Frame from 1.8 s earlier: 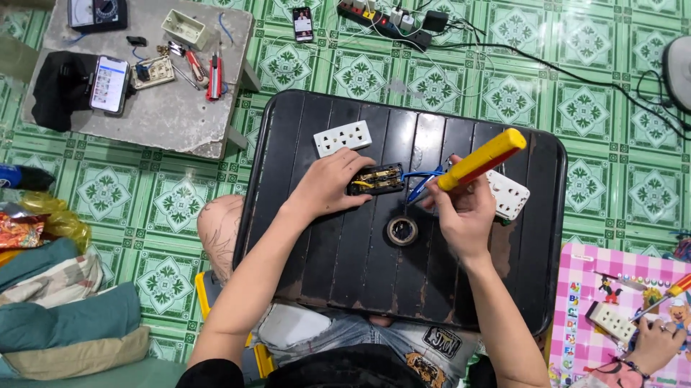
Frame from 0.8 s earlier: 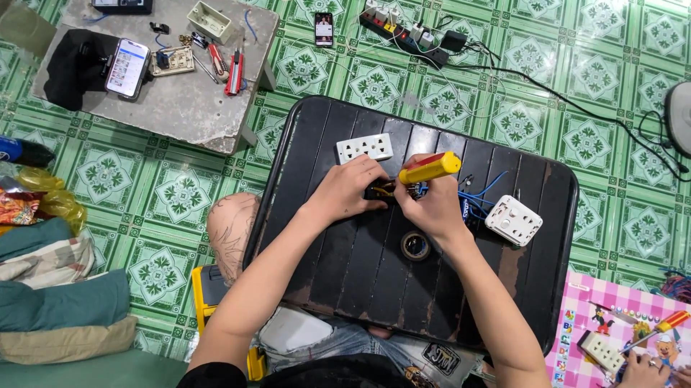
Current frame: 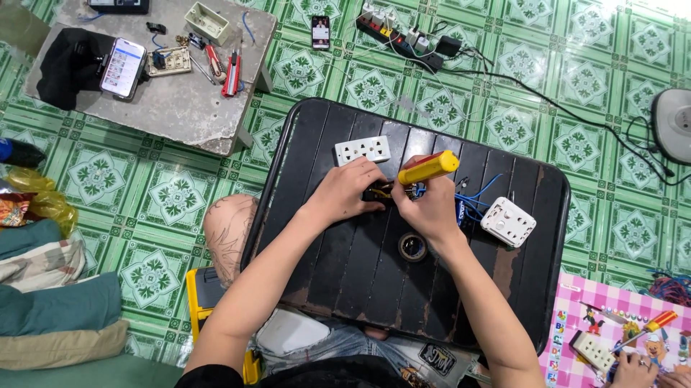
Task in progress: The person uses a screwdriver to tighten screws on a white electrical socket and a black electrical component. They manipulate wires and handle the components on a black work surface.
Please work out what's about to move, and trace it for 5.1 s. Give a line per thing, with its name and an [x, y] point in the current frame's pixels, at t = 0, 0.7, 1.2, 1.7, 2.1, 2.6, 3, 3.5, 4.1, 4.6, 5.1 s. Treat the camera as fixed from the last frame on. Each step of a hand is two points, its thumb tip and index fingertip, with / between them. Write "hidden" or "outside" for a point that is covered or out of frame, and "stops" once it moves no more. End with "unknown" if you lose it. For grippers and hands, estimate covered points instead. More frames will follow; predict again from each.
yellow and red screwdriver: [420, 170] [406, 171] [411, 168] [401, 166] [413, 167] [415, 163] [433, 171] [432, 170] [457, 176] [519, 220] [454, 192]
black socket base with brass contacts: [381, 191] [383, 189] [380, 190] [381, 190] [381, 191] [381, 188] [381, 191] [381, 190] [386, 191] [397, 191] [395, 193]
left hand: [385, 207]/[378, 184] [382, 207]/[379, 188] [383, 209]/[375, 184] [379, 209]/[374, 185] [378, 207]/[377, 184] [380, 208]/[376, 183] [383, 208]/[379, 182] [383, 209]/[378, 182] [391, 193]/[387, 189] [418, 255]/[423, 242] [372, 200]/[371, 189]
right hand: [399, 184]/[405, 168] [387, 182]/[399, 163] [389, 182]/[401, 147] [390, 179]/[393, 160] [389, 179]/[392, 165] [391, 182]/[391, 150] [399, 174]/[401, 151] [399, 175]/[401, 152] [414, 181]/[419, 154] [474, 210]/[483, 188] [414, 195]/[433, 180]

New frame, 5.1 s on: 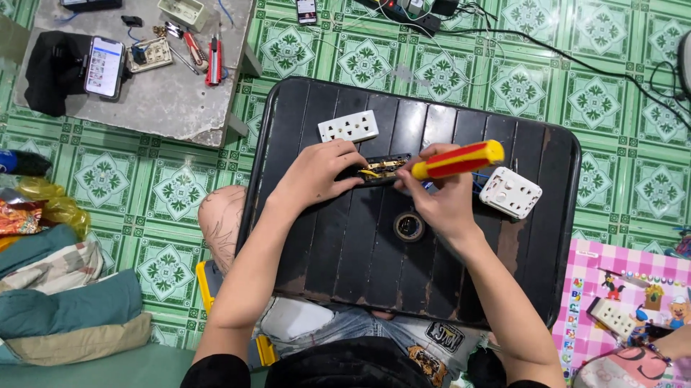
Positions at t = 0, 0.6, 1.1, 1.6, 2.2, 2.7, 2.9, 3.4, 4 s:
yellow and red screwdriver: [443, 165] [401, 164] [391, 165] [389, 155] [399, 154] [396, 148] [402, 156] [405, 152] [408, 159]
black socket base with brass contacts: [383, 170] [367, 168] stops
right hand: [400, 172]/[419, 153] [375, 169]/[385, 155] [368, 174]/[377, 161] [377, 178]/[375, 144] [372, 169]/[375, 146] [378, 167]/[380, 135] [373, 168]/[373, 143] [379, 165]/[379, 144] [381, 169]/[382, 155]

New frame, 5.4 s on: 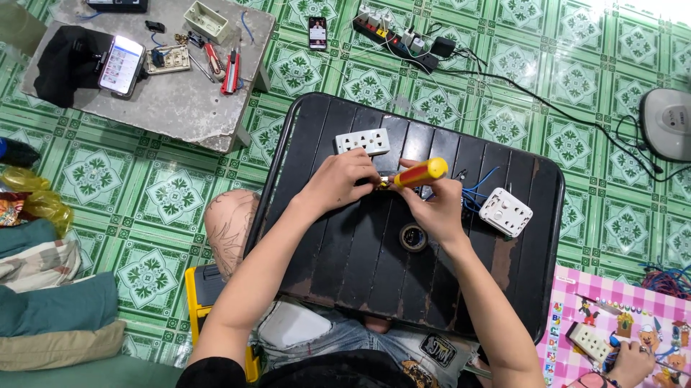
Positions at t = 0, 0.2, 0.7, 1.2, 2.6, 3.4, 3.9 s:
yellow and red screwdriver: [413, 176] [416, 170] [427, 163] [463, 171] [441, 170] [510, 235] [516, 236]
short yellow wire: [382, 184] [382, 184] [384, 184] [388, 186] [376, 218] [378, 222] [379, 225]
left hand: [373, 182]/[373, 183] [373, 183]/[373, 183] [376, 180]/[375, 182] [381, 181]/[379, 183] [384, 194]/[379, 185] [414, 238]/[407, 231] [381, 228]/[376, 222]
right hand: [396, 185]/[399, 175] [393, 184]/[396, 166] [404, 180]/[410, 159] [430, 186]/[441, 166] [414, 182]/[430, 167] [469, 238]/[489, 225] [476, 241]/[506, 218]

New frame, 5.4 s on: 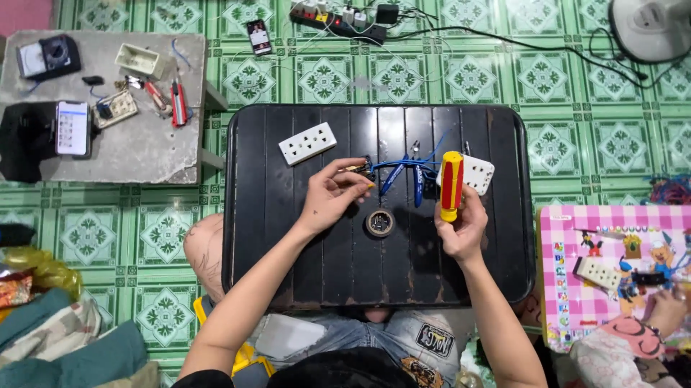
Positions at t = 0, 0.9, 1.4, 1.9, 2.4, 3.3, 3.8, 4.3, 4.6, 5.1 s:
yellow and red screwdriver: [450, 192] [401, 175] [420, 166] [462, 179] [442, 185] [434, 184] [438, 181] [436, 178] [435, 177] [419, 180]
short yellow wire: [368, 183] [374, 194] [372, 194] [365, 208] stops
left hand: [366, 185]/[364, 158] [375, 203]/[367, 164] [363, 194]/[364, 189] [349, 179]/[348, 175] [350, 175]/[355, 164] [344, 174]/[350, 167] [344, 170]/[352, 167] [345, 175]/[355, 168] [339, 172]/[353, 168] [338, 173]/[355, 168]
right hand: [438, 214]/[447, 181] [383, 195]/[399, 171] [408, 180]/[415, 166] [465, 192]/[453, 167] [432, 188]/[436, 173] [424, 187]/[429, 171] [427, 182]/[432, 166] [425, 178]/[432, 163] [423, 178]/[430, 164] [402, 181]/[412, 166]

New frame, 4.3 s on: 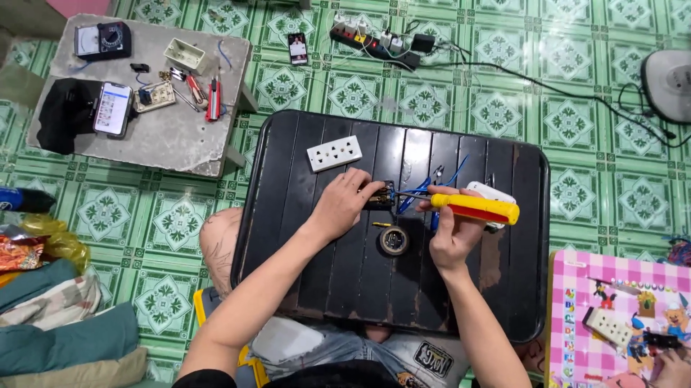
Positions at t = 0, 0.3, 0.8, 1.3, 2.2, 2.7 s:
yellow and red screwdriver: [459, 206] [458, 205] [442, 205] [437, 200] [448, 205] [450, 210]
left hand: [365, 190]/[377, 184] [361, 186]/[375, 184] [360, 187]/[378, 185] [358, 187]/[382, 185] [375, 200]/[373, 193] [373, 194]/[371, 196]
right hand: [447, 204]/[457, 191] [446, 203]/[455, 191] [424, 203]/[436, 190] [419, 199]/[433, 185] [434, 203]/[444, 191] [435, 208]/[448, 196]

